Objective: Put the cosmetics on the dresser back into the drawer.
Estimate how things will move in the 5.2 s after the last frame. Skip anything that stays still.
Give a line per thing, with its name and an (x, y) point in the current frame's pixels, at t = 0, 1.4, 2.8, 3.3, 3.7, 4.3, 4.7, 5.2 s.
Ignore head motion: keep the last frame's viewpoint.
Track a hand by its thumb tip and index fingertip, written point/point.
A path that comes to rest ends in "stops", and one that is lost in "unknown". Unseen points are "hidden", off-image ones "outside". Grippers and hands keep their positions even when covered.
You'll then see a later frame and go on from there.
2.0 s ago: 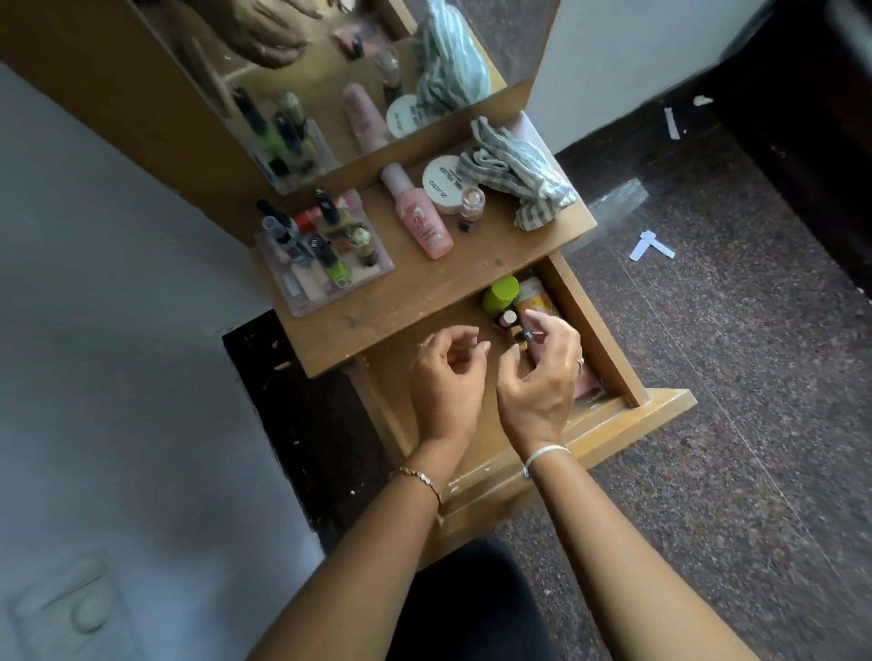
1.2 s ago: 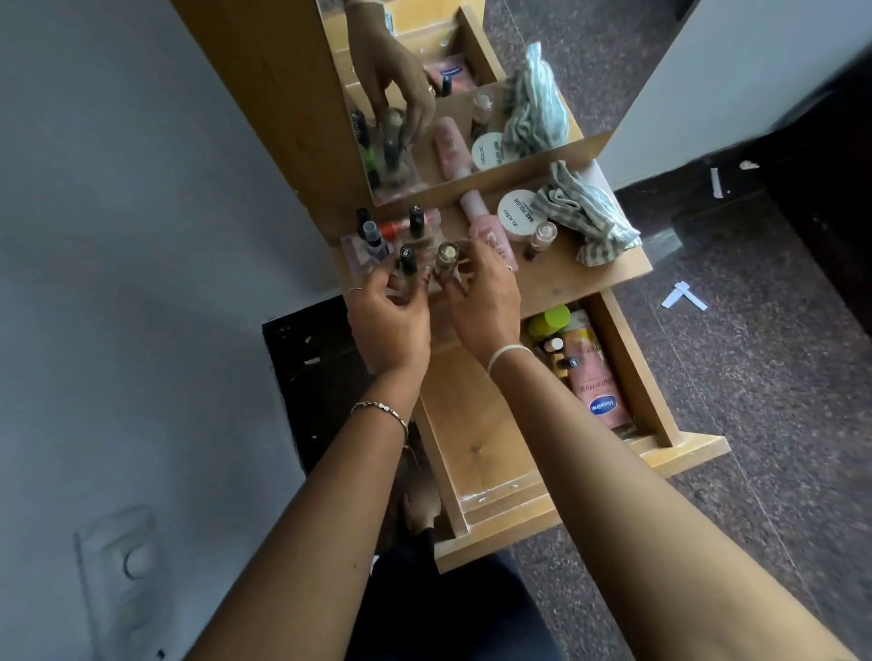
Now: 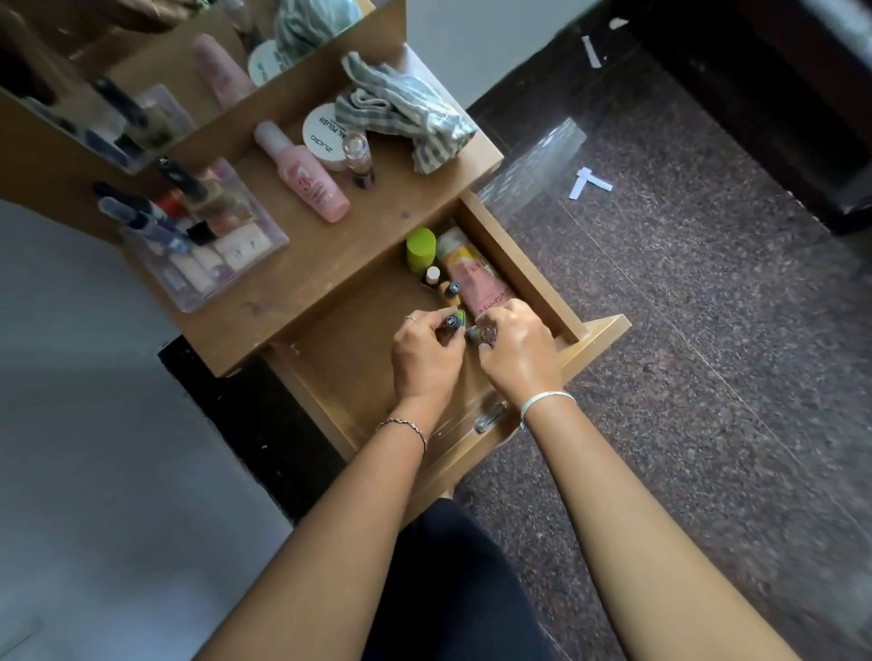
pink nail polish remover bottle: (307, 176) (307, 176) (294, 183) (372, 257) (407, 322) (423, 314) (424, 305) (417, 303)
left hand: (462, 331)/(456, 312) (406, 319)/(406, 300) (284, 236)/(280, 206) (342, 273)/(334, 259) (410, 331)/(408, 326) (428, 315)/(418, 313) (416, 319)/(403, 302) (404, 319)/(397, 298)
right hand: (489, 339)/(485, 323) (447, 333)/(480, 275) (300, 204)/(331, 179) (376, 296)/(403, 272) (419, 359)/(439, 329) (458, 382)/(454, 361) (456, 379)/(451, 364) (453, 376)/(452, 362)

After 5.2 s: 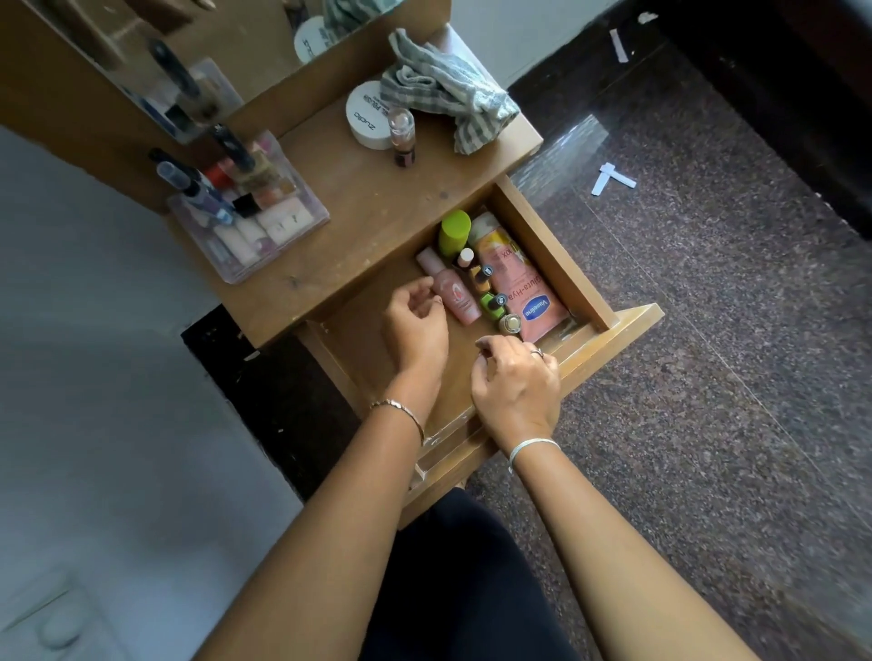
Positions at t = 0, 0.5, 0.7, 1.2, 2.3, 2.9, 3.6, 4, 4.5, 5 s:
nail polish with clear rose cap: (402, 136) (402, 136) (402, 136) (393, 149) (328, 210) (480, 307) (543, 351) (537, 353) (537, 354) (531, 358)
blue nail polish with silver-blue cap: (193, 191) (193, 191) (193, 191) (193, 191) (188, 189) (355, 281) (493, 339) (515, 336) (528, 338) (533, 347)
left hand: (436, 301)/(429, 280) (387, 243)/(384, 213) (385, 249)/(389, 221) (384, 253)/(388, 212) (208, 196)/(196, 177) (367, 276)/(350, 266) (499, 349)/(495, 339) (517, 344)/(515, 332) (527, 348)/(527, 330) (489, 344)/(497, 339)
right hand: (482, 359)/(482, 346) (452, 218)/(457, 188) (410, 137)/(414, 76) (409, 155)/(383, 135) (334, 227)/(317, 194) (479, 314)/(486, 292) (541, 347)/(553, 336) (539, 347)/(553, 344) (537, 344)/(551, 342) (538, 342)/(561, 325)

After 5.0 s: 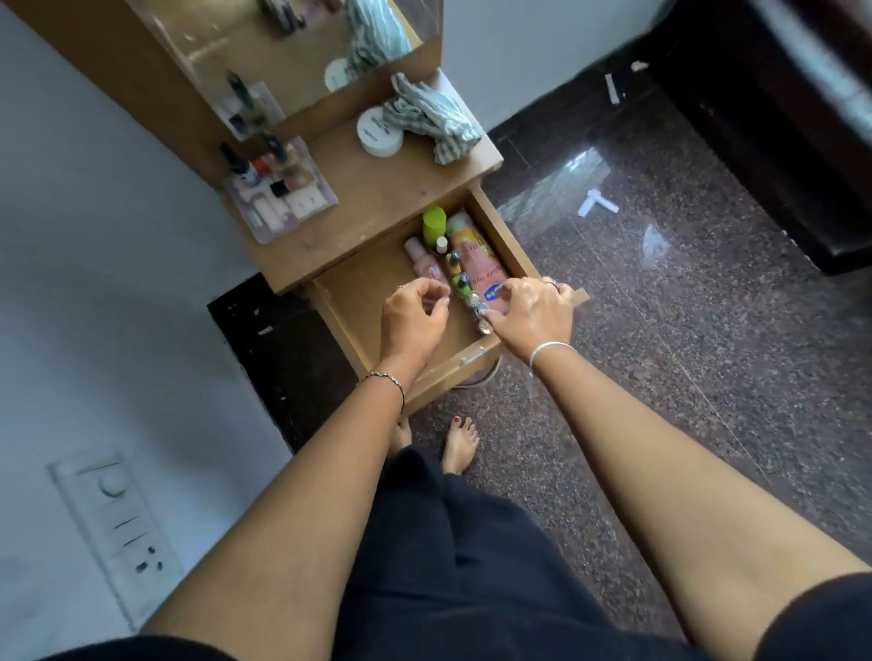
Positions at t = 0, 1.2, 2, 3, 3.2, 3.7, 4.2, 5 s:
pale blue nail polish with black cap: (241, 166) (245, 170) (235, 187) (410, 282) (434, 292) (449, 295) (453, 298) (455, 299)
square beige nail polish with black cap: (279, 154) (281, 153) (336, 169) (466, 305) (473, 312) (470, 316) stops
left hand: (444, 301)/(450, 297) (237, 166)/(226, 131) (223, 180)/(217, 168) (415, 275)/(404, 274) (439, 287)/(429, 284) (455, 289)/(444, 288) (463, 300)/(452, 294) (450, 289)/(444, 285)
right hand: (484, 306)/(504, 296) (289, 164)/(268, 127) (339, 161)/(336, 150) (475, 299)/(484, 296) (477, 311)/(490, 309) (471, 320)/(483, 318) (473, 323)/(485, 320) (463, 309)/(483, 299)

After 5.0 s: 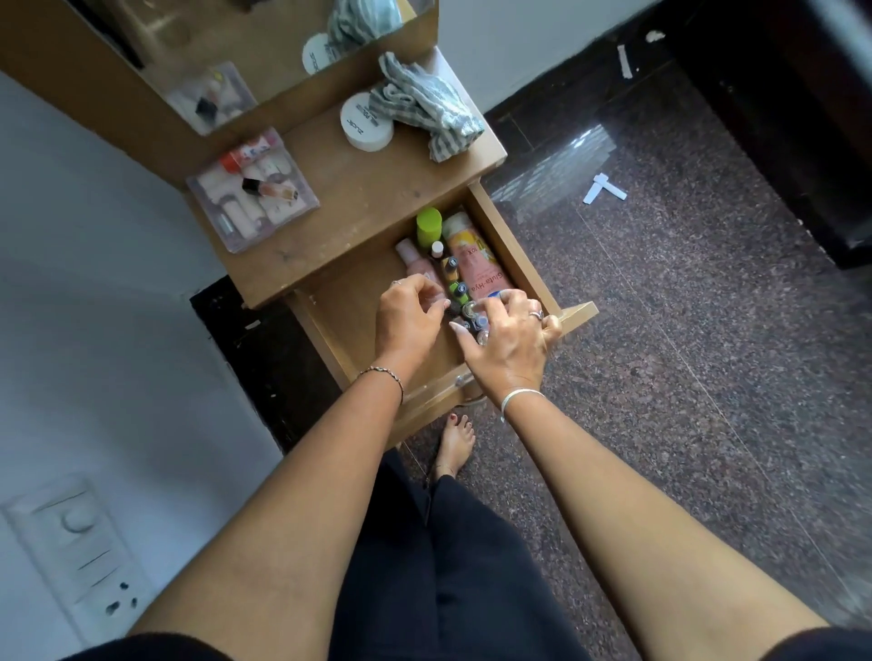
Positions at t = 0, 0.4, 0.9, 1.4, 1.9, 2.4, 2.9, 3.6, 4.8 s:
pink lip balm with red-orange cap: (248, 153) (248, 153) (261, 144) (266, 147) (289, 179) (409, 281) (432, 314) (442, 316) (446, 321)
peach lip gloss with black cap: (268, 189) (268, 189) (284, 193) (290, 200) (371, 237) (485, 318) (480, 345) (475, 345) (473, 348)
left hand: (445, 302)/(439, 297) (339, 252)/(333, 242) (244, 180)/(242, 129) (242, 153)/(251, 145) (286, 192)/(273, 123) (401, 283)/(403, 267) (437, 324)/(438, 307) (444, 324)/(451, 309) (432, 328)/(436, 309)
right hand: (460, 326)/(482, 314) (405, 249)/(412, 236) (286, 192)/(289, 178) (292, 202)/(298, 191) (381, 239)/(385, 229) (498, 318)/(498, 300) (482, 345)/(495, 343) (472, 345)/(481, 341) (480, 337)/(488, 330)

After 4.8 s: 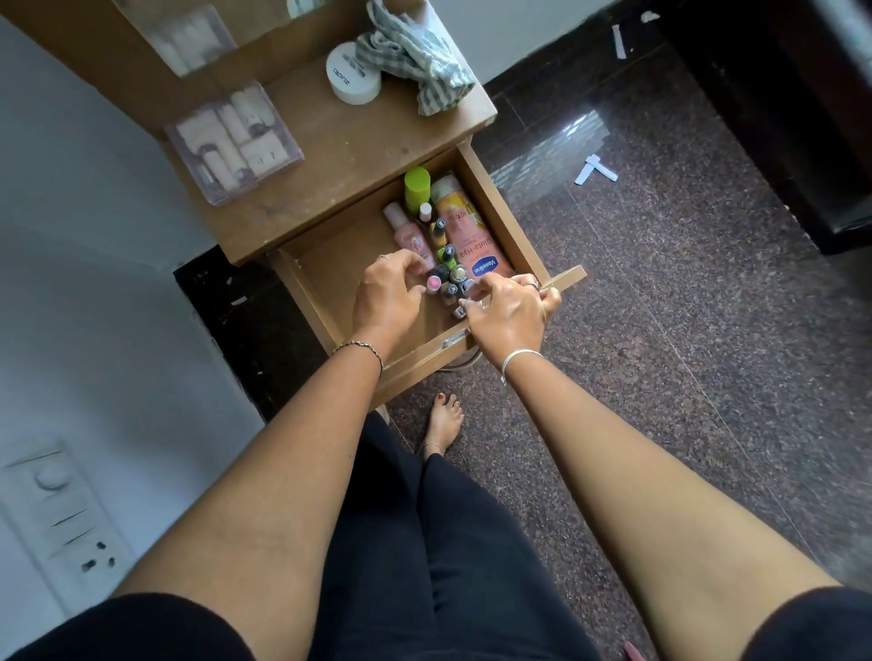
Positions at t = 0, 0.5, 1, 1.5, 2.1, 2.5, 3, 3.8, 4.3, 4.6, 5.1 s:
peach lip gloss with black cap: (461, 311) hidden hidden hidden hidden hidden hidden hidden (439, 308) stops
clear plastic box: (234, 142) (234, 142) (225, 134) (275, 169) (367, 276) (363, 275) (355, 265) (337, 258) stops
round white jar: (353, 72) (353, 72) (353, 72) (353, 72) (353, 72) (353, 72) (353, 72) (353, 72) (353, 72) (342, 63) (319, 97)
left hand: (419, 289)/(423, 270) (325, 239)/(307, 203) (238, 165)/(215, 147) (243, 199)/(236, 184) (345, 310)/(335, 291) (342, 305)/(341, 291) (334, 311)/(348, 269) (332, 300)/(350, 270) (279, 209)/(283, 155) (278, 197)/(282, 173) (278, 209)/(281, 184)
right hand: (468, 297)/(475, 291) (383, 226)/(391, 207) (279, 167)/(302, 145) (321, 163)/(321, 155) (409, 281)/(409, 275) (384, 285)/(384, 286) (385, 276)/(376, 280) (375, 253)/(372, 258) (339, 124)/(329, 53) (334, 107)/(345, 44) (336, 131)/(352, 100)

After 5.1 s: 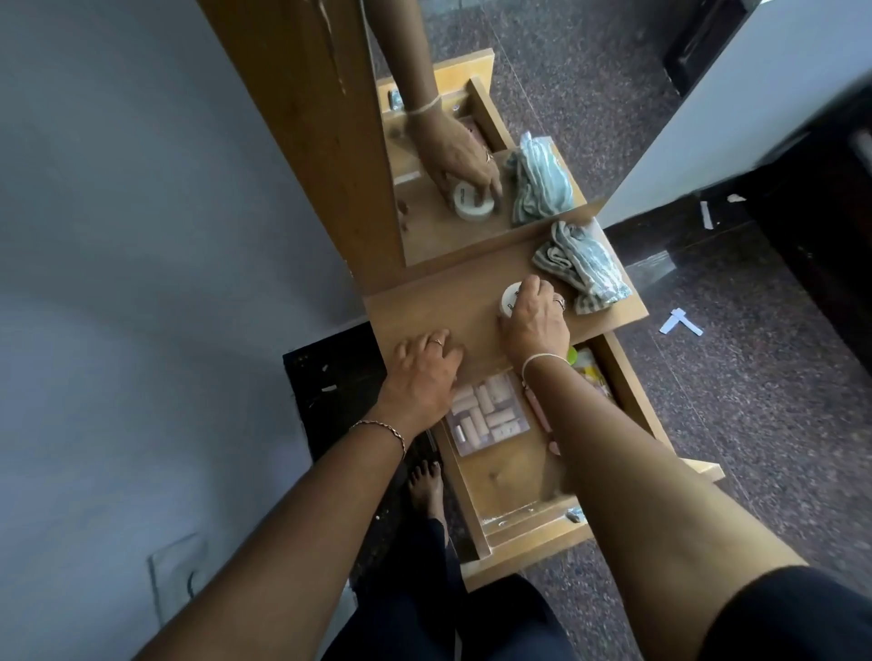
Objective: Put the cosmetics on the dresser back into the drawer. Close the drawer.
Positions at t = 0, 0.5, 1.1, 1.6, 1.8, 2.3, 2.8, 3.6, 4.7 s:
round white jar: (518, 300) (555, 484) (525, 523) (540, 610) (540, 610) (540, 610) (540, 610) hidden hidden
wooden drawer: (552, 452) (552, 452) (552, 452) (552, 452) (552, 452) (549, 455) (541, 427) (527, 379) (473, 391)
left hand: (453, 371)/(457, 349) (471, 474)/(468, 439) (485, 540)/(480, 509) (507, 558)/(482, 523) (500, 583)/(506, 568) (485, 634)/(513, 580) (510, 603)/(490, 521) (446, 475)/(456, 422) (429, 403)/(449, 344)
right hand: (509, 312)/(528, 290) (523, 471)/(538, 421) (503, 494)/(511, 462) (517, 484)/(535, 463) (599, 510)/(609, 498) (554, 559)/(541, 528) (541, 509)/(525, 495) (499, 415)/(494, 411) (485, 360)/(496, 367)

